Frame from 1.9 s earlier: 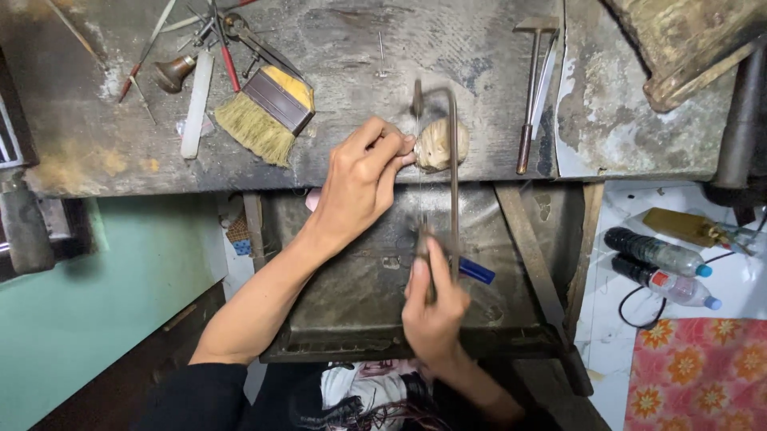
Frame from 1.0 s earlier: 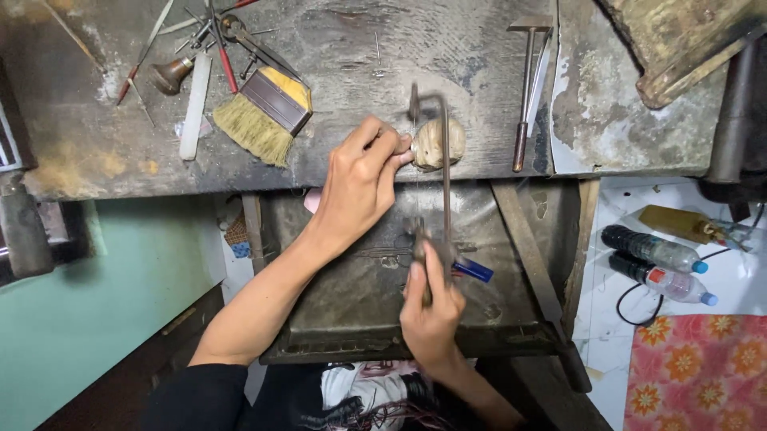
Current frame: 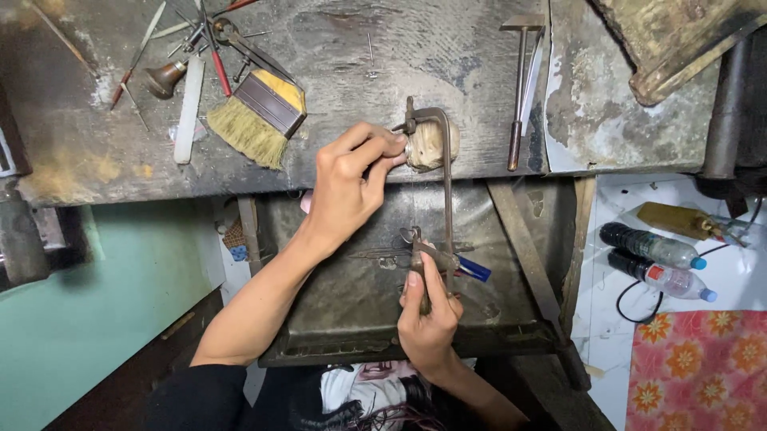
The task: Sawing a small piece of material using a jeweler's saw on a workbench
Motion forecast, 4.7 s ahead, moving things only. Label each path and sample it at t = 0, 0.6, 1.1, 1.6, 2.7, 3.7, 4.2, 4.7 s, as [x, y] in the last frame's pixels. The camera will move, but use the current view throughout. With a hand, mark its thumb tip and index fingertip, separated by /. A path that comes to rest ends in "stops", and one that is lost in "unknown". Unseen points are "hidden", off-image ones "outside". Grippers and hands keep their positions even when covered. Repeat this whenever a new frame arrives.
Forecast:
jeweler's saw: [448, 201] [446, 192] [446, 161] [445, 194] [448, 159] [448, 157] [449, 185] [448, 193]
right hand: [414, 278]/[421, 253] [414, 273]/[419, 245] [417, 243]/[421, 216] [407, 274]/[417, 248] [420, 240]/[424, 213] [414, 244]/[424, 216] [417, 264]/[425, 237] [417, 277]/[422, 247]

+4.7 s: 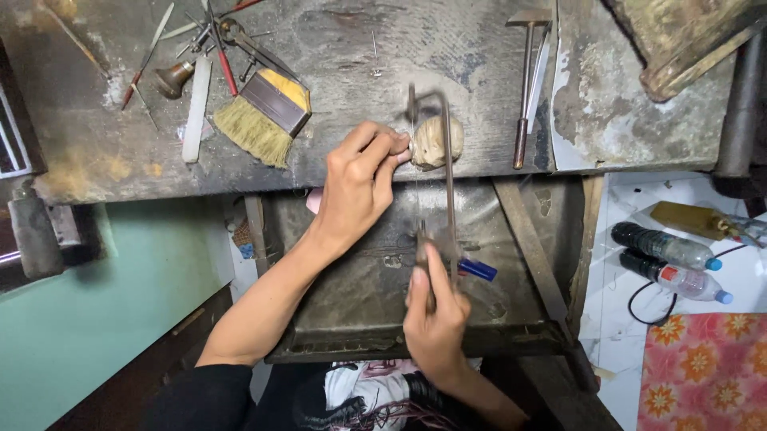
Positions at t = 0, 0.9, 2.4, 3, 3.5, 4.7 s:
jeweler's saw: [451, 192] [449, 168] [446, 199] [441, 197] [445, 171] [588, 143]
left hand: [407, 150]/[404, 153] [409, 151]/[404, 154] [410, 151]/[403, 156] [410, 151]/[400, 157] [410, 149]/[400, 157] [414, 167]/[412, 151]
right hand: [419, 275]/[425, 246] [419, 251]/[424, 223] [419, 277]/[424, 250] [412, 270]/[417, 246] [409, 248]/[418, 223] [491, 222]/[514, 191]

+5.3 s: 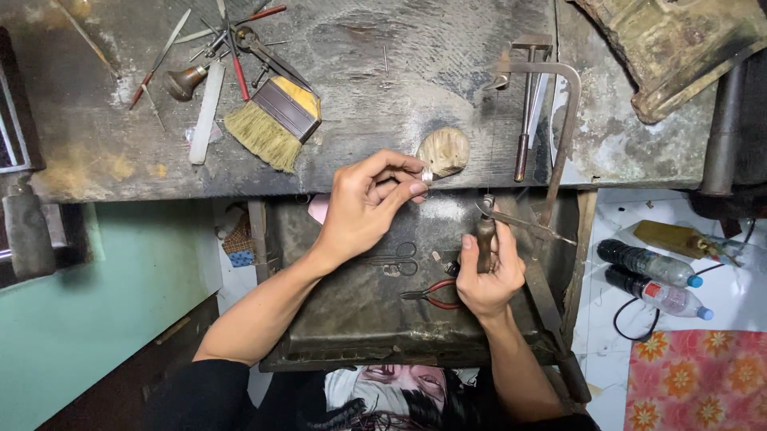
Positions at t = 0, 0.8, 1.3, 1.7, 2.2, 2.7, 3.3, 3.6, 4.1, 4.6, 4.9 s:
jeweler's saw: [558, 165] [552, 166] [554, 166] [558, 166] [559, 167] [559, 166] [568, 167] [561, 166] [563, 167] [539, 177] [522, 178]
small silver ring: [427, 176] [427, 173] [424, 175] [424, 179] [383, 155] stops
left hand: [422, 184]/[422, 169] [421, 184]/[427, 163] [422, 186]/[425, 159] [421, 189]/[425, 160] [377, 161]/[390, 138] [436, 226]/[460, 218] [450, 243]/[467, 226] [448, 239]/[469, 228] [450, 250]/[467, 218] [222, 137]/[191, 116] [199, 130]/[188, 119]

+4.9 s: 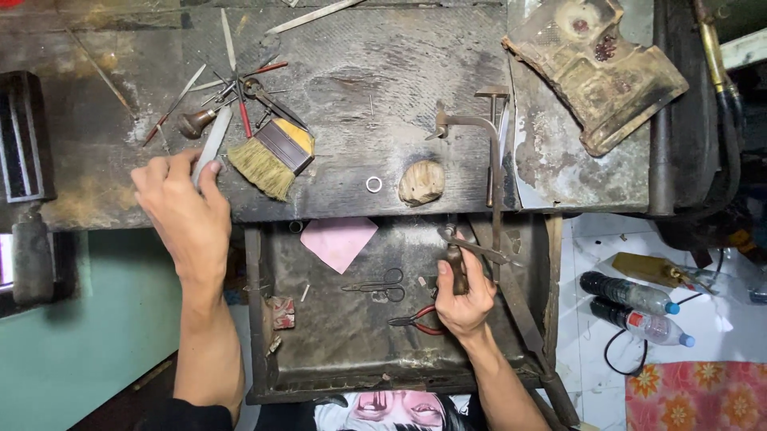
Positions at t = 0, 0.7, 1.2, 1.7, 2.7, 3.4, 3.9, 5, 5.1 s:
jeweler's saw: [496, 204] [409, 226] [397, 235] [397, 238] [461, 227] [412, 209] [410, 209] [410, 205] [408, 199]
small silver ring: [374, 184] [374, 184] [374, 184] [374, 184] [397, 178] stops
white wax stick: [212, 146] [368, 240] [361, 245] [278, 169] [199, 157] stops
left hand: [210, 162]/[201, 153] [358, 253]/[367, 243] [355, 256]/[365, 246] [272, 203]/[273, 193] [397, 181]/[396, 172] [393, 182]/[392, 179] [393, 179]/[390, 182] stops
right hand: [444, 262]/[460, 245] [409, 283]/[412, 267] [403, 288]/[404, 273] [403, 291]/[410, 280] [437, 304]/[434, 287] [421, 272]/[422, 254] [418, 271]/[423, 250] [416, 268]/[420, 254] [414, 260]/[416, 246]

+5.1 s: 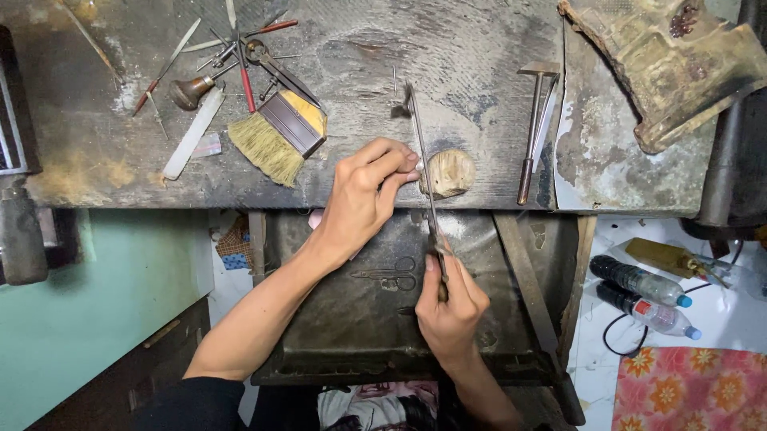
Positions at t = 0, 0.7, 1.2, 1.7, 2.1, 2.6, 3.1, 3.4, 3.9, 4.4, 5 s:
jeweler's saw: [429, 192] [455, 191] [434, 189] [433, 198] [433, 209] [432, 182] [431, 195] [439, 200] [432, 196] [429, 171] [434, 191]
right hand: [432, 260]/[434, 244] [446, 262]/[446, 253] [435, 257]/[440, 246] [437, 264]/[441, 244] [441, 281]/[440, 266] [436, 252]/[440, 230] [437, 264]/[440, 250] [443, 273]/[449, 257] [438, 266]/[446, 247] [436, 242]/[436, 225] [435, 264]/[441, 242]

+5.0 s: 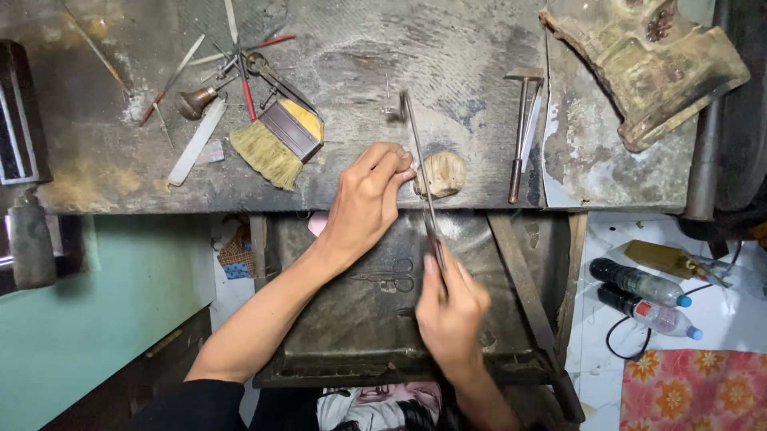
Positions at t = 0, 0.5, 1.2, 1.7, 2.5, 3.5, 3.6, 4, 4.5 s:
jeweler's saw: [427, 192] [430, 202] [424, 190] [429, 211] [426, 198] [423, 180] [422, 182] [427, 206] [423, 186]
right hand: [429, 261]/[434, 241] [436, 273]/[442, 252] [427, 258]/[437, 241] [430, 279]/[429, 275] [429, 267]/[436, 246] [435, 247]/[434, 225] [434, 250]/[432, 226] [434, 273]/[436, 245] [430, 254]/[436, 229]

